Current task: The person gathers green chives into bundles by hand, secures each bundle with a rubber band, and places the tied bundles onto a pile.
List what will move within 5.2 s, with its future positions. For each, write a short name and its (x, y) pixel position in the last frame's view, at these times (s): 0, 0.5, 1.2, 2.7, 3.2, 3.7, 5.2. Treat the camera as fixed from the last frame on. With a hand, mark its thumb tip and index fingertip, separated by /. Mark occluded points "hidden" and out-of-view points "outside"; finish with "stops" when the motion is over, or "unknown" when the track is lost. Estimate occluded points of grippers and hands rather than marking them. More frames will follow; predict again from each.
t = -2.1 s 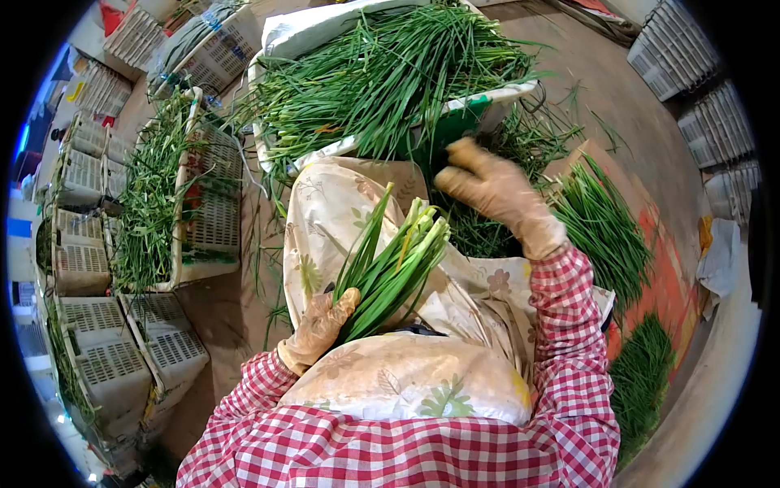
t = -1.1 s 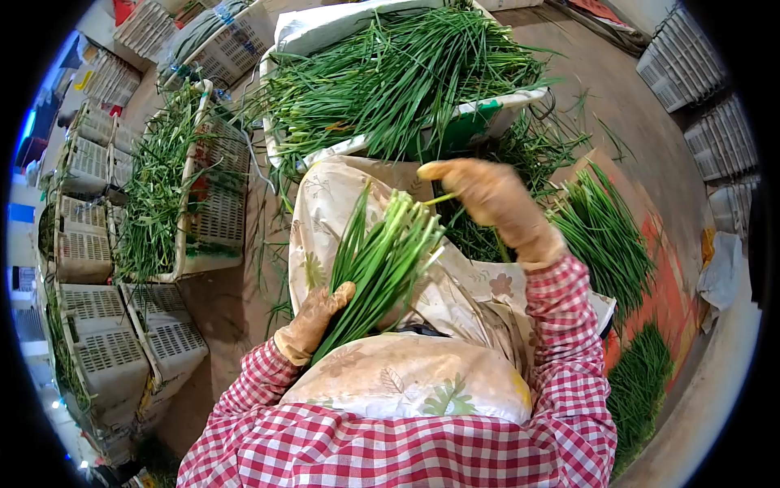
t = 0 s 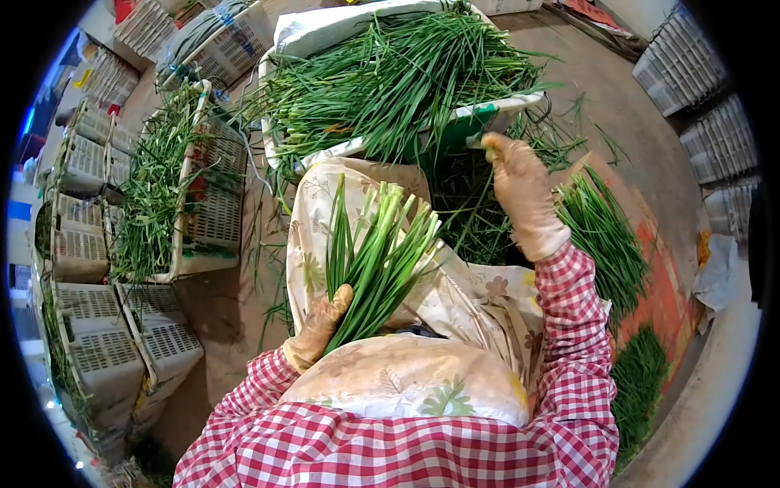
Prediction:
small bunch of green chives: (378, 266) (384, 268) (372, 269) (375, 270) (374, 269) (363, 243) (466, 269)
left hand: (347, 287)/(370, 276) (355, 283)/(377, 277) (340, 283)/(363, 278) (333, 284)/(367, 276) (348, 296)/(369, 290) (343, 248)/(367, 244) (470, 226)/(477, 170)
right hand: (481, 164)/(485, 142) (431, 258)/(430, 235) (499, 157)/(502, 149) (507, 136)/(521, 137) (466, 143)/(463, 167) (417, 257)/(409, 245) (465, 150)/(447, 100)

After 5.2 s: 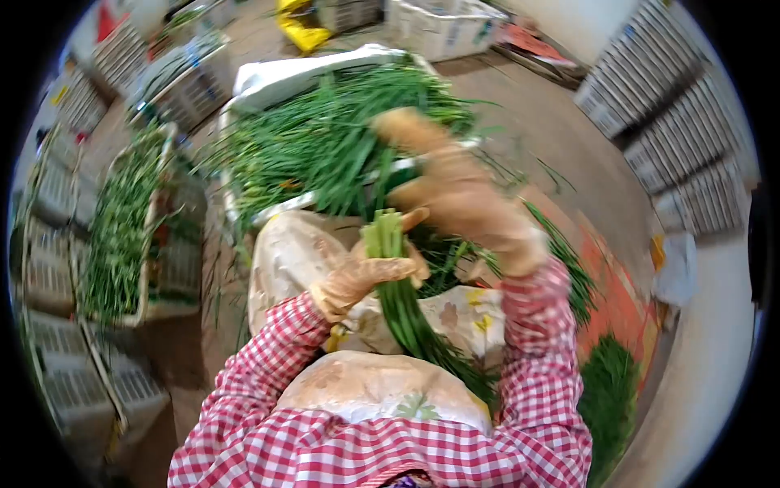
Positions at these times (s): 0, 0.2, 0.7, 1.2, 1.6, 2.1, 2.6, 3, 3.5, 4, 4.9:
small bunch of green chives: (405, 305) (406, 318) (397, 261) (394, 261) (426, 250) (589, 265) (537, 282) (524, 282) hidden hidden hidden
large bundle of trimmed chives: (564, 259) (564, 259) (564, 259) (564, 259) (564, 259) (564, 259) (564, 259) (564, 259) (561, 247) (542, 254) (551, 256)
left hand: (403, 268)/(411, 220) (371, 251)/(373, 231) (374, 196)/(400, 185) (292, 187)/(298, 166) (336, 209)/(337, 218) (343, 165)/(347, 170) (456, 263)/(455, 248) (446, 281)/(442, 279) (455, 262)/(453, 262) (494, 266)/(489, 269) (523, 200)/(513, 201)
right hand: (393, 209)/(381, 165) (339, 260)/(350, 181) (380, 293)/(378, 232) (392, 289)/(397, 241) (442, 242)/(432, 195) (590, 266)/(598, 240) (542, 293)/(545, 267) (520, 285)/(525, 265) (577, 258)/(579, 235) (540, 255)/(544, 228) (520, 265)/(543, 229)

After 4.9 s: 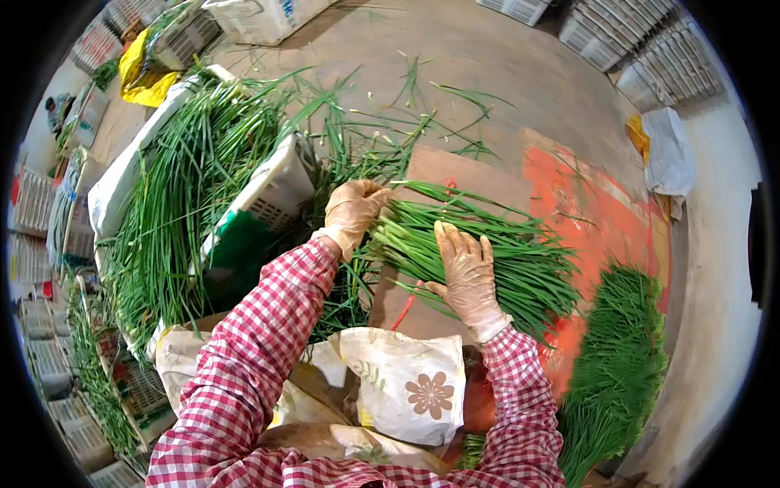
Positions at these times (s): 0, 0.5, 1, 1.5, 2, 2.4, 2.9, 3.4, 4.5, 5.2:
large bundle of trimmed chives: (473, 256) (487, 264) (480, 259) (481, 252) (469, 276) (447, 263) (442, 266) (460, 294) stops
handful of long green chives: hidden hidden hidden hidden hidden hidden (168, 185) (142, 219) (106, 320) (189, 320)
left hand: (391, 193)/(384, 195) (361, 186)/(365, 199) (278, 284)/(277, 297) (458, 212)/(457, 185) (446, 235)/(429, 244) (289, 138)/(257, 103) (210, 177)/(160, 158) (126, 196)/(137, 188) (136, 339)/(172, 336) (250, 395)/(288, 396)
right hand: (427, 286)/(441, 225) (429, 279)/(444, 228) (425, 280)/(442, 227) (436, 277)/(449, 236) (431, 287)/(453, 214) (427, 291)/(449, 225) (430, 292)/(450, 226) (440, 289)/(469, 203) (51, 297)/(37, 283) (140, 266)/(149, 266)

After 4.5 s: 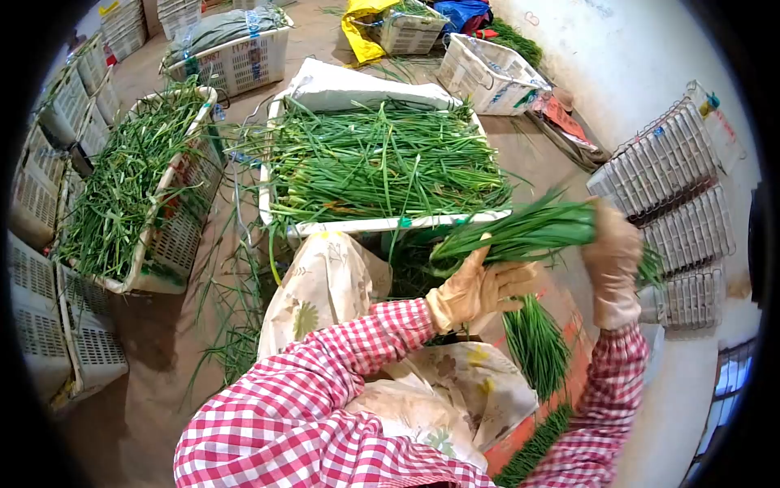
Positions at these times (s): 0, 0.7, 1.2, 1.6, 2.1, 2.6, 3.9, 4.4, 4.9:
handful of long green chives: (542, 232) (538, 264) (509, 314) (479, 249) (346, 333) (356, 329) (358, 327) (390, 340) (383, 346)
left hand: (483, 240)/(526, 263) (436, 327)/(451, 342) (482, 269)/(527, 281) (479, 290)/(503, 271) (285, 384)/(307, 376) (333, 392)/(334, 360) (329, 372)/(330, 351) (356, 378)/(362, 352) (344, 359)/(358, 357)
right hand: (583, 217)/(589, 209) (570, 240)/(568, 242) (541, 364)/(546, 352) (503, 357)/(481, 314) (522, 296)/(469, 237) (548, 226)/(528, 225) (413, 332)/(424, 298) (474, 270)/(489, 256) (427, 297)/(445, 299)

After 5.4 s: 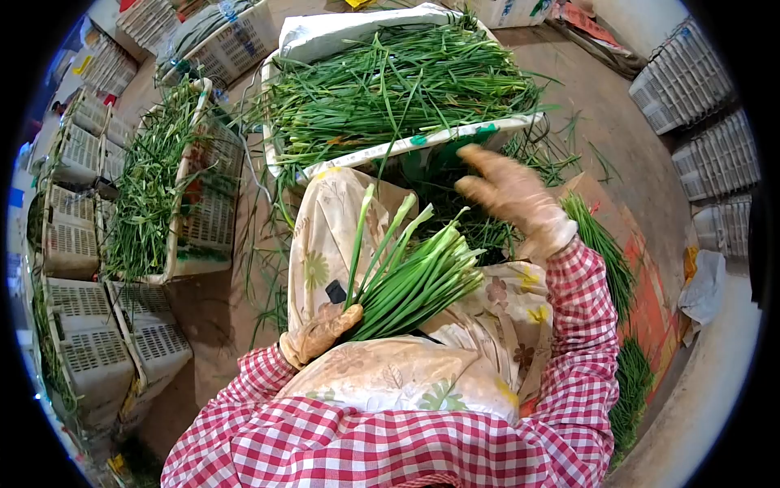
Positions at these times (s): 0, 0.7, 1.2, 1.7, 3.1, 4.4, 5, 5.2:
handful of long green chives: (408, 278) (407, 280) (402, 278) (416, 294) (413, 240) (405, 254) (407, 252) (381, 255)
left hand: (356, 307)/(374, 311) (354, 303)/(365, 316) (352, 299)/(374, 308) (363, 315)/(371, 324) (384, 305)/(387, 249) (340, 277)/(370, 273) (352, 279)/(381, 278) (339, 279)/(371, 270)
right hand: (466, 178)/(469, 155) (500, 171)/(504, 139) (474, 220)/(483, 208) (429, 213)/(402, 179) (455, 202)/(402, 196) (367, 310)/(375, 306) (367, 348)/(366, 363) (635, 193)/(607, 208)

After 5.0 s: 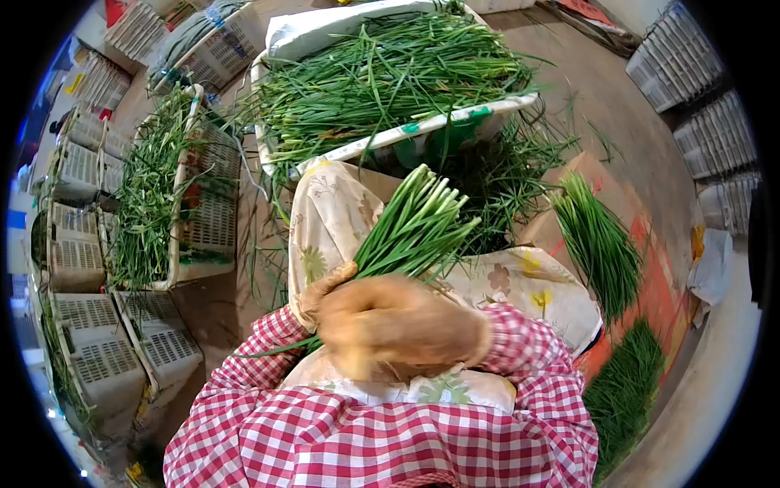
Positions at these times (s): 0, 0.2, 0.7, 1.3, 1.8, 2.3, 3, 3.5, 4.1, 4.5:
handful of long green chives: (402, 242) (375, 246) (382, 259) (395, 262) (399, 260) (386, 258) stops
left hand: (347, 272)/(377, 269) (332, 273)/(366, 262) (340, 276)/(359, 279) (351, 295)/(363, 291) (353, 288)/(366, 293) (312, 275)/(337, 268) (307, 275)/(337, 269) (315, 280)/(353, 276) (319, 282)/(364, 276) (307, 285)/(349, 276)
right hand: (344, 342)/(349, 357) (632, 164)/(603, 181) (410, 195)/(403, 162) (419, 172)/(425, 179) (400, 210)/(406, 201) (502, 103)/(509, 130) (466, 208)/(466, 215) (440, 193)/(443, 178) (479, 202)/(486, 211) (612, 139)/(614, 149)

